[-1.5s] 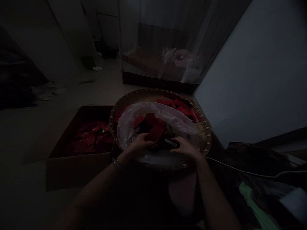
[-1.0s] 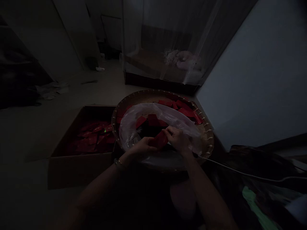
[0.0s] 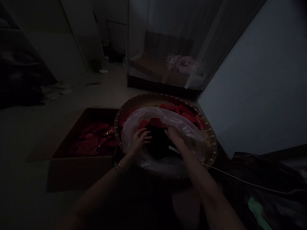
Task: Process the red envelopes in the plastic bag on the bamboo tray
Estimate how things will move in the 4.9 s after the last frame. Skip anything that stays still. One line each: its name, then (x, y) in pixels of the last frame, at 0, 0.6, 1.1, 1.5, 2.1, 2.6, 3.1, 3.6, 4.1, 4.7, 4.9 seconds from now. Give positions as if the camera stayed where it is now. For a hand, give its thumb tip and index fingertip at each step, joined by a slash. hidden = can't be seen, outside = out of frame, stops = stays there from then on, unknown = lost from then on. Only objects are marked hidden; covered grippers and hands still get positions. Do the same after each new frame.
red foil envelope: (161, 126) (158, 143) (159, 144) (160, 140) (161, 143) (162, 144) (154, 141) (153, 140) stops
left hand: (148, 131)/(146, 129) (158, 145)/(157, 140) (158, 146)/(158, 142) (153, 141)/(152, 136) (154, 136)/(157, 137) (157, 149)/(162, 140) (154, 145)/(156, 136) stops
right hand: (165, 130)/(162, 129) (164, 138)/(163, 129) (164, 138)/(164, 137) (167, 143)/(163, 142) (164, 143)/(157, 142) (171, 138)/(159, 144) (165, 159)/(164, 148) (162, 158)/(158, 149) (159, 155)/(154, 149) (166, 147)/(165, 141) (170, 144)/(170, 138)

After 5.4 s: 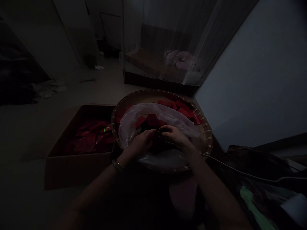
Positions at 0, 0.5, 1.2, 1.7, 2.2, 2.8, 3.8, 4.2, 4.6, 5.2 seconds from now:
red foil envelope: (152, 137) (151, 138) (150, 140) stops
left hand: (152, 142)/(156, 130) (150, 139)/(154, 139) (150, 140)/(152, 140) (151, 139)/(152, 138) (151, 136)/(150, 136) (150, 136)/(149, 135) (150, 138)/(152, 138) stops
right hand: (161, 135)/(160, 129) (160, 135)/(157, 130) (158, 138)/(154, 132) (158, 136)/(153, 131) (160, 153)/(156, 143) (159, 150)/(156, 146) (157, 134)/(156, 131) (160, 150)/(155, 141) (161, 144)/(157, 142) (157, 130)/(153, 127)

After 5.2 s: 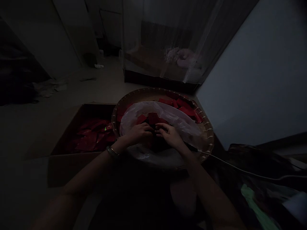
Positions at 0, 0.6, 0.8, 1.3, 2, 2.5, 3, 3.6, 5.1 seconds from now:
red foil envelope: (150, 141) (150, 142) (152, 141) (157, 134) (161, 139) stops
left hand: (151, 138)/(153, 137) (150, 137)/(152, 136) (152, 137)/(153, 136) (153, 143)/(155, 134) (156, 149)/(159, 142) (163, 146)/(163, 144) (161, 145)/(162, 141) (159, 144)/(161, 138) (157, 141)/(159, 135)
right hand: (158, 129)/(154, 125) (159, 135)/(157, 135) (156, 139)/(154, 131) (166, 132)/(164, 126) (163, 136)/(165, 140) (162, 137)/(163, 140) (166, 137)/(165, 142) (163, 141)/(164, 143) (167, 137)/(167, 141)

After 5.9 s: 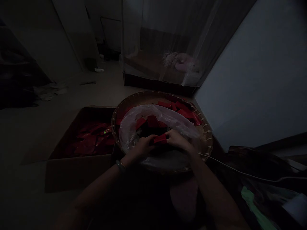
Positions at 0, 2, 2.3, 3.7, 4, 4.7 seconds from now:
black corded heat sealer: hidden (178, 145) (177, 145) (185, 142) stops
left hand: (157, 146)/(159, 137) (159, 152)/(159, 149) (158, 150)/(159, 145) (162, 154)/(163, 149) stops
right hand: (160, 142)/(160, 142) (172, 126)/(168, 132) (173, 149)/(172, 141) (173, 139)/(171, 133) (172, 137)/(170, 132) (176, 136)/(174, 132)

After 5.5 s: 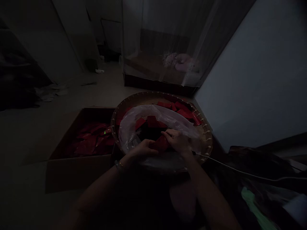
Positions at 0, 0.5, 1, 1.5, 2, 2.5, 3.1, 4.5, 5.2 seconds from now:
red foil envelope: hidden hidden (158, 124) (155, 133) (154, 137) (153, 139) (154, 140) (154, 142) (139, 131)
left hand: (160, 155)/(161, 151) (143, 129)/(142, 124) (145, 129)/(143, 127) (153, 139)/(152, 135) (153, 139)/(154, 136) (152, 142)/(152, 139) (153, 144)/(155, 140) (152, 145)/(157, 136) (143, 134)/(139, 125)
right hand: (162, 132)/(165, 139) (160, 125)/(159, 127) (161, 127)/(161, 126) (165, 134)/(164, 128) (165, 134)/(164, 128) (162, 137)/(161, 131) (165, 140)/(162, 140) (159, 138)/(152, 142) (157, 138)/(151, 134)

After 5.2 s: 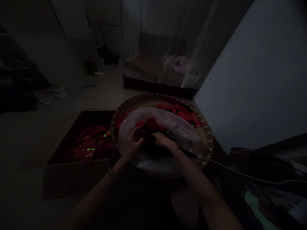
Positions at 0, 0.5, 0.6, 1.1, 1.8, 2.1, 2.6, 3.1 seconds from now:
red foil envelope: (139, 134) (139, 135) (139, 135) (141, 135) (142, 137) stops
left hand: (143, 137)/(139, 128) (143, 136)/(139, 128) (143, 137)/(139, 128) (144, 138)/(143, 128) (145, 140)/(145, 129) (145, 139)/(146, 129) (143, 136)/(146, 133) (146, 135)/(147, 135)
right hand: (157, 140)/(152, 136) (147, 146)/(144, 140) (152, 151)/(149, 143) (152, 155)/(147, 148) (154, 152)/(150, 151) (157, 154)/(152, 150) (157, 147)/(155, 143) (161, 141)/(160, 139)

